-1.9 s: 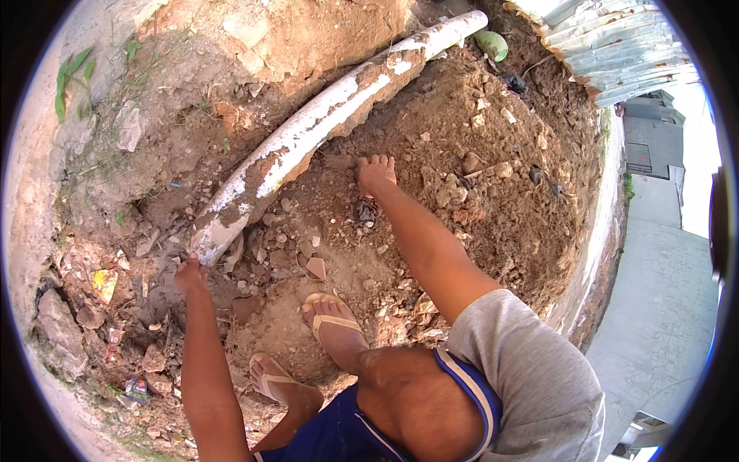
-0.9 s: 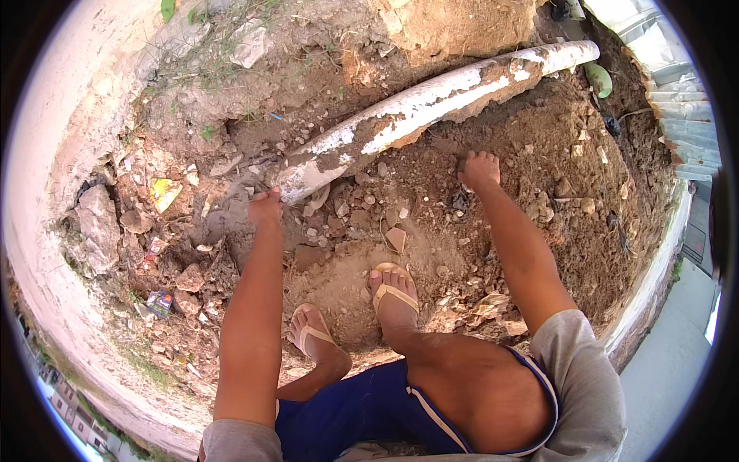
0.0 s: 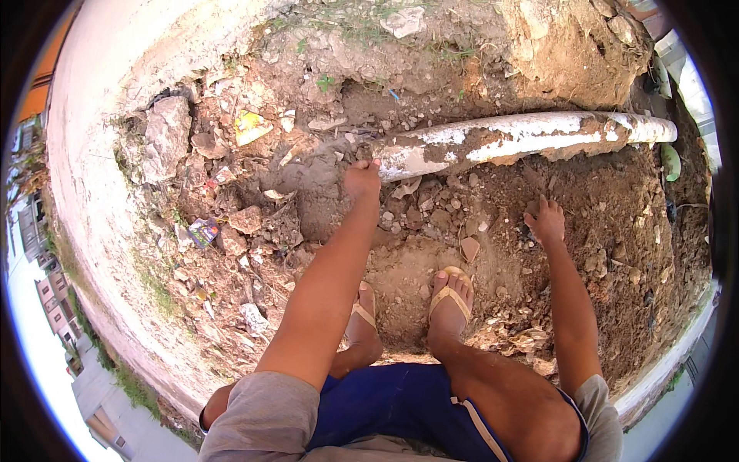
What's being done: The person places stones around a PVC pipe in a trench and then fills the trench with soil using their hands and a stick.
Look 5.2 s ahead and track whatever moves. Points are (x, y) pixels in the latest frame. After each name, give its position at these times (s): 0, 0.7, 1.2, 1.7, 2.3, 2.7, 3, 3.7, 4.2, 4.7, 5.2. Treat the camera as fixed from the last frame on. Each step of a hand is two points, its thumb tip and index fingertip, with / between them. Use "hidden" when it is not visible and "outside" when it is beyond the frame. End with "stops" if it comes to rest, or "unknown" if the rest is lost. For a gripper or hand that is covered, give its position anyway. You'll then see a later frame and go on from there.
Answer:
muddy white PVC pipe: (520, 136) (509, 131) (516, 139) (517, 127) (520, 125) (510, 117) (504, 133) (512, 134) (512, 138) (503, 135) (511, 131)
brown angular stone: hidden hidden hidden hidden (544, 359) (544, 359) (524, 371) (456, 195) (453, 177) stops
left hand: (375, 160)/(371, 168) (373, 159)/(367, 163) (371, 160)/(369, 164) (357, 156)/(354, 160) (359, 152)/(354, 164) (345, 144)/(343, 153) (368, 154)/(363, 163) (368, 157)/(363, 165) (364, 165)/(357, 170) (362, 161)/(361, 170) (369, 161)/(366, 166)
right hand: (527, 217)/(544, 194) (470, 207)/(489, 183) (482, 236)/(485, 218) (480, 258)/(490, 241) (616, 344)/(629, 348) (553, 360)/(578, 345) (518, 377)/(528, 369) (461, 187)/(473, 186) (440, 186)/(470, 174) (446, 182)/(465, 180) (480, 238)/(488, 226)

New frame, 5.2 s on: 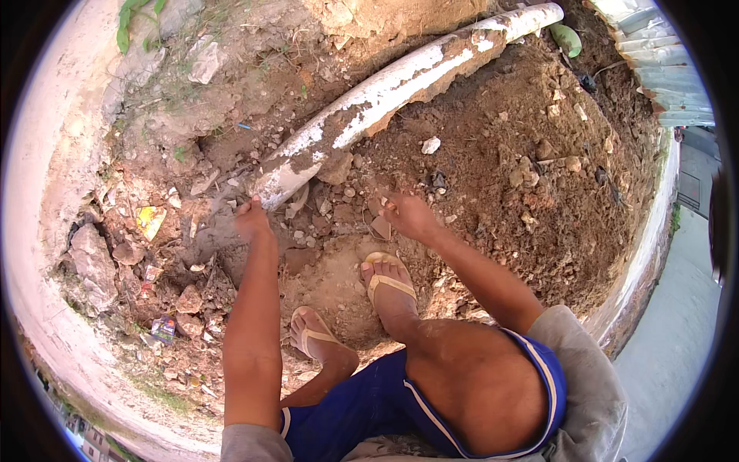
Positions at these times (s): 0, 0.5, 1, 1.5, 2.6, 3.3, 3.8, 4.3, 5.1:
muddy white PVC pipe: (383, 92) (401, 83) stops
pinkish-grey stone: (189, 299) (189, 299) (189, 299) (189, 299) (196, 293) (316, 107) stops
left hand: (263, 193)/(264, 199) (262, 230)/(256, 226) (244, 318)/(240, 309) (278, 341)/(270, 331) (201, 299)/(192, 284) (245, 248)/(224, 226) (210, 327)/(202, 319) (217, 286)/(204, 278) (356, 227)/(358, 211)
right hand: (390, 213)/(395, 197) (528, 162)/(537, 150) (536, 145)/(541, 143) (544, 143)/(545, 133) (418, 213)/(407, 187) (398, 221)/(384, 198) (391, 242)/(376, 225) (351, 293)/(342, 272) (545, 315)/(542, 320)

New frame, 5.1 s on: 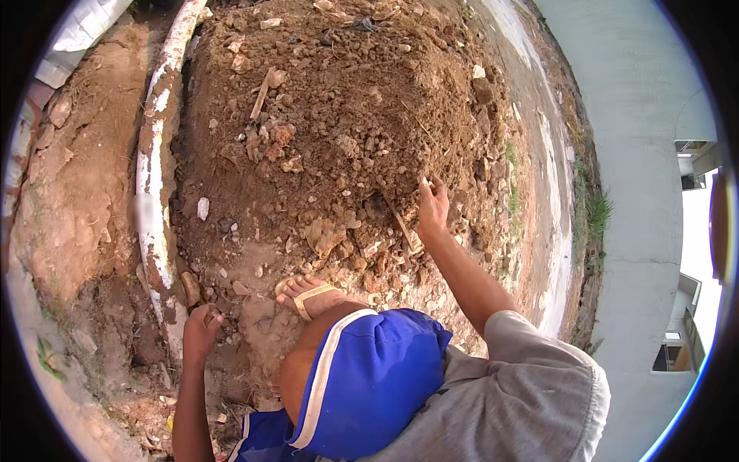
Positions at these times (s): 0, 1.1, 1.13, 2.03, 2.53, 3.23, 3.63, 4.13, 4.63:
cream-white stone chunk: (432, 185) (196, 228) (180, 232) (121, 250) stops
large flat beige stone: hidden hidden hidden hidden hidden (415, 245) (433, 242) (289, 224) (173, 245)
left hand: (213, 321)/(205, 310) (337, 268)/(335, 254) (336, 267)/(334, 253) (293, 278)/(292, 266) (279, 286)/(276, 273) (307, 277)/(304, 263) (315, 277)/(313, 264) (320, 282)/(319, 270) (318, 285)/(314, 271)
right hand: (413, 183)/(426, 182) (175, 233)/(183, 207) (160, 236)/(169, 210) (421, 236)/(428, 230) (423, 214)/(431, 217) (435, 232)/(424, 236) (441, 230)/(445, 227) (305, 214)/(317, 174) (280, 220)/(276, 196)

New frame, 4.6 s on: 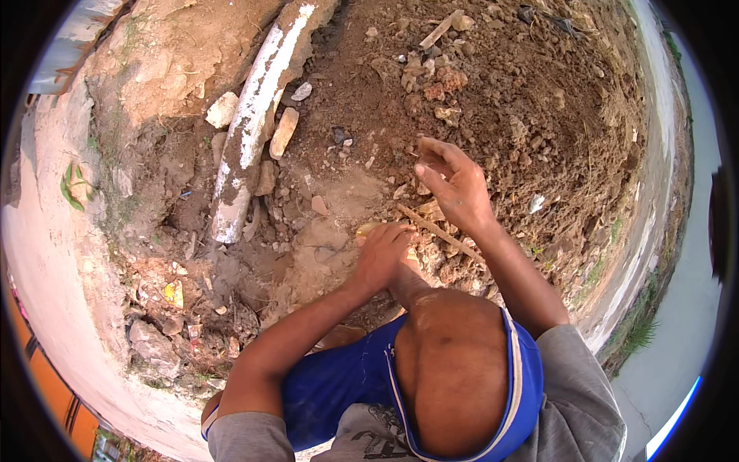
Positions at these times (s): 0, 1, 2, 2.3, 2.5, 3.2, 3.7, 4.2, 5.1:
flat orange-tan stone: (432, 210) (432, 210) (440, 211) (457, 220) (408, 196) (275, 127) stops
left hand: (407, 250)/(412, 235) (294, 163)/(300, 138) (349, 200)/(345, 174) (366, 204)/(357, 180) (367, 210)/(353, 190) (369, 217)/(355, 193) (398, 234)/(395, 205) (393, 231)/(390, 205) (419, 265)/(421, 239)
right hand: (420, 170)/(425, 143) (445, 233)/(446, 211) (460, 210)/(454, 197) (467, 227)/(472, 219) (421, 195)/(427, 174) (384, 197)/(382, 175) (500, 203)/(526, 170) (456, 200)/(461, 172) (572, 131)/(582, 134)

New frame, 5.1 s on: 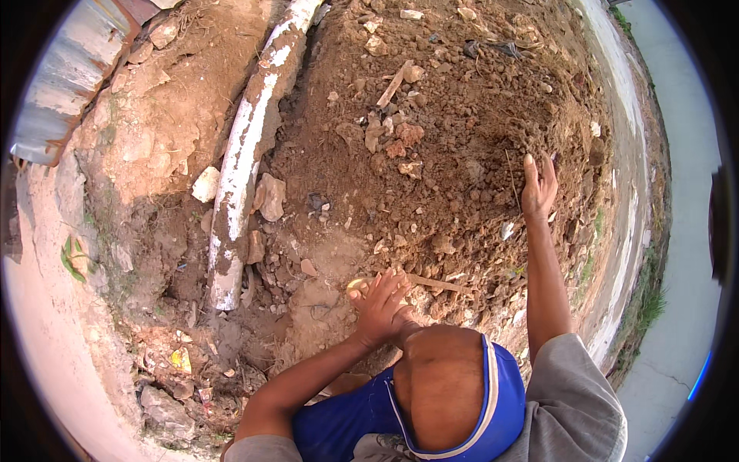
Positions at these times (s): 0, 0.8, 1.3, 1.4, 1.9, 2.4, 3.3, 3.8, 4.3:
long thin wooden stick: (439, 283) (429, 281) (528, 229) (542, 228) (407, 157) (371, 176) (278, 238) (308, 183) (413, 163)
left hand: (409, 308)/(407, 285) (361, 271)/(358, 254) (320, 257)/(316, 240) (326, 260)/(322, 244) (352, 283)/(353, 267) (322, 326)/(324, 303) (279, 428)/(245, 388) (270, 426)/(236, 383) (281, 436)/(262, 394)
right hand: (530, 156)/(542, 154) (446, 293)/(452, 281) (538, 269)/(539, 256) (550, 262)/(549, 253) (443, 187)/(441, 167) (424, 206)/(407, 182) (308, 234)/(304, 227) (360, 179)/(346, 172) (439, 189)/(432, 170)

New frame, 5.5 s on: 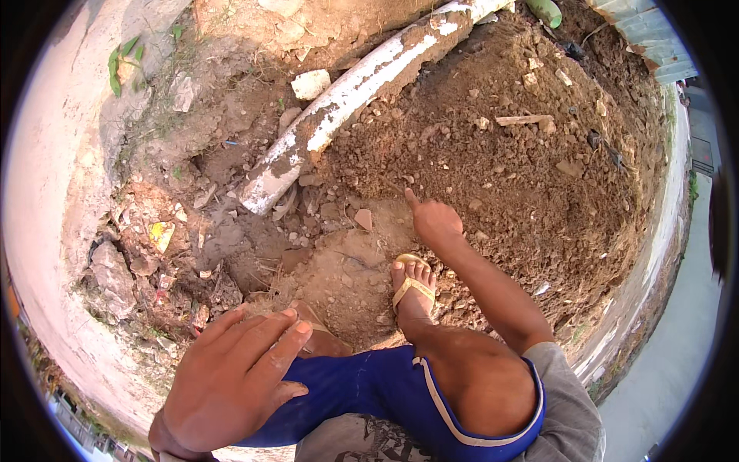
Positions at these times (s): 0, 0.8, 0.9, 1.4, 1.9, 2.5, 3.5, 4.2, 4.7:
long thin wooden stick: (401, 185) (348, 188) (342, 172) (499, 138) (535, 152) (526, 151) (446, 58) (423, 81) (453, 70)
left hand: (307, 397)/(301, 333) (311, 379)/(311, 312) (300, 371)/(294, 301) (268, 378)/(273, 320) (271, 362)/(288, 299) (263, 344)/(276, 285) (224, 362)/(222, 320) (217, 346)/(215, 307) (211, 314)/(198, 282)
right hand: (425, 212)/(416, 189) (374, 210)/(365, 192) (380, 192)/(370, 176) (523, 176)/(518, 156) (533, 171)/(531, 167) (534, 182)/(533, 166) (458, 71)/(459, 75) (437, 107)/(436, 108) (450, 90)/(448, 92)

